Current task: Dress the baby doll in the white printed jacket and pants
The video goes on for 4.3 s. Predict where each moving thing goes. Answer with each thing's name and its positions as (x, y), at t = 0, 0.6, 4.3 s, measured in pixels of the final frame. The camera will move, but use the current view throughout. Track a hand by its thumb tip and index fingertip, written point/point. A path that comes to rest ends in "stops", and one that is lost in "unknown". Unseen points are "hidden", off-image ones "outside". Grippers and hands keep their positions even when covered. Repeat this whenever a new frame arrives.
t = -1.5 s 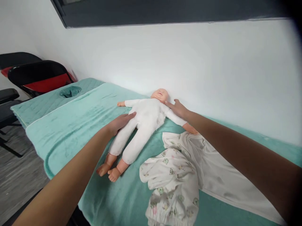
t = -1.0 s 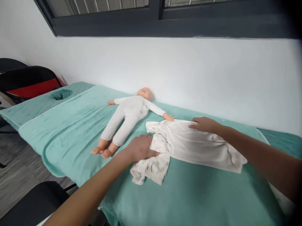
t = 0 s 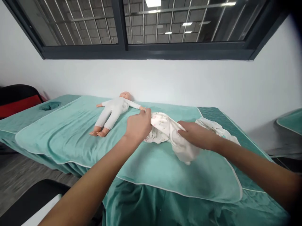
bundle of white and pale green baby clothes: (170, 133) (143, 124) hidden
left hand: (146, 120)/(148, 114) (141, 125)/(132, 104) unknown
right hand: (179, 130)/(176, 131) (150, 116)/(142, 109) (164, 153)/(162, 146)

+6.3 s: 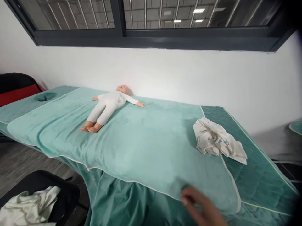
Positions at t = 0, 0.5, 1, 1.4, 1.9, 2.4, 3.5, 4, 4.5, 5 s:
white printed baby jacket: (219, 142) (219, 142) (219, 142) (218, 140) (193, 140) (164, 138) (159, 135) (160, 133) stops
white printed baby pants: (211, 133) (211, 133) (211, 133) (209, 133) (185, 131) (172, 121) (195, 124) (270, 124) (209, 137) (221, 144)
right hand: (198, 183)/(194, 180) outside unknown

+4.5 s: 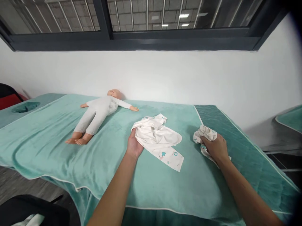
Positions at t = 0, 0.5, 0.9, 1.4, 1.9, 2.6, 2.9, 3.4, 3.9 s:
white printed baby jacket: (157, 137) (157, 137) (158, 141) (146, 135) (159, 138) (155, 141) (156, 141) (154, 134) (154, 132)
white printed baby pants: (207, 137) (219, 144) stops
left hand: (137, 125)/(145, 121) (138, 128)/(144, 123) (150, 126)/(152, 125) (135, 112)/(142, 107) (116, 112)/(122, 107) (139, 125)/(139, 120) (151, 128)/(150, 123) (150, 120)/(146, 113) (149, 118)/(144, 114)
right hand: (203, 137)/(207, 134) (201, 140)/(198, 135) (186, 138)/(184, 127) (164, 110)/(154, 108) (198, 119)/(185, 117) (174, 125)/(170, 119) (162, 129)/(164, 126) (158, 121)/(163, 114) (156, 118)/(162, 114)

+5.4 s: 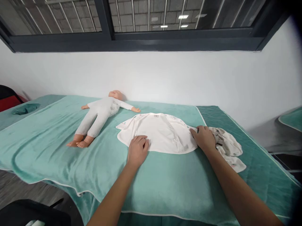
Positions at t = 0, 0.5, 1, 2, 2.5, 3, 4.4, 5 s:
white printed baby jacket: (159, 133) (160, 132) (158, 134) (158, 134) (154, 135) (151, 135) (163, 135) (161, 136)
left hand: (147, 140)/(148, 146) (147, 139)/(147, 146) (147, 139)/(147, 146) (145, 140)/(147, 145) (125, 135)/(122, 130) (117, 120)/(116, 122) (137, 148)/(142, 137) (120, 139)/(120, 137)
right hand: (192, 129)/(196, 128) (202, 119)/(204, 115) (172, 127)/(170, 121) (166, 128)/(168, 121) (167, 128)/(168, 123) (153, 124)/(152, 119) (153, 122)/(148, 120) (142, 121)/(142, 111)

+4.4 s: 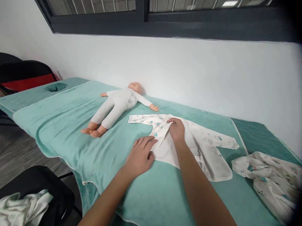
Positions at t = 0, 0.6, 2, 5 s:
baby doll: (123, 100) (123, 100) (123, 100) (185, 131)
white printed baby jacket: (182, 143) (178, 144) (182, 142) (203, 149)
left hand: (150, 153)/(159, 142) (134, 137)/(134, 135) (149, 144)/(148, 148) (162, 124)/(164, 124)
right hand: (174, 126)/(167, 122) (161, 122)/(163, 110) (154, 129)/(158, 121) (164, 120)/(160, 114)

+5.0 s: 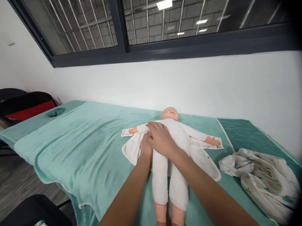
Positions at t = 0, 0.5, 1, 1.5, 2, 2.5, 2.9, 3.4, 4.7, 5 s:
baby doll: (172, 139) (169, 143) (175, 144) (176, 146) (176, 145) (174, 145) (176, 144) (175, 142) (169, 145) (169, 145)
white printed baby jacket: (196, 154) (149, 155) (153, 152) (152, 152) (152, 152) (151, 152) (151, 151) (148, 143) (154, 140) (155, 141)
left hand: (152, 135)/(155, 135) (146, 135)/(149, 133) (141, 130)/(143, 130) (137, 129)/(137, 128) (141, 130)/(142, 130) (144, 131)/(146, 130) (145, 132)/(146, 131) (161, 127)/(162, 129) (157, 158)/(160, 158) (165, 164)/(168, 164)
right hand: (149, 132)/(146, 127) (148, 130)/(146, 127) (153, 127)/(151, 121) (156, 127)/(156, 125) (156, 129)/(157, 127) (155, 127)/(155, 125) (193, 132)/(194, 130) (191, 131)/(191, 131) (179, 135)/(178, 131) (179, 134)/(179, 131)

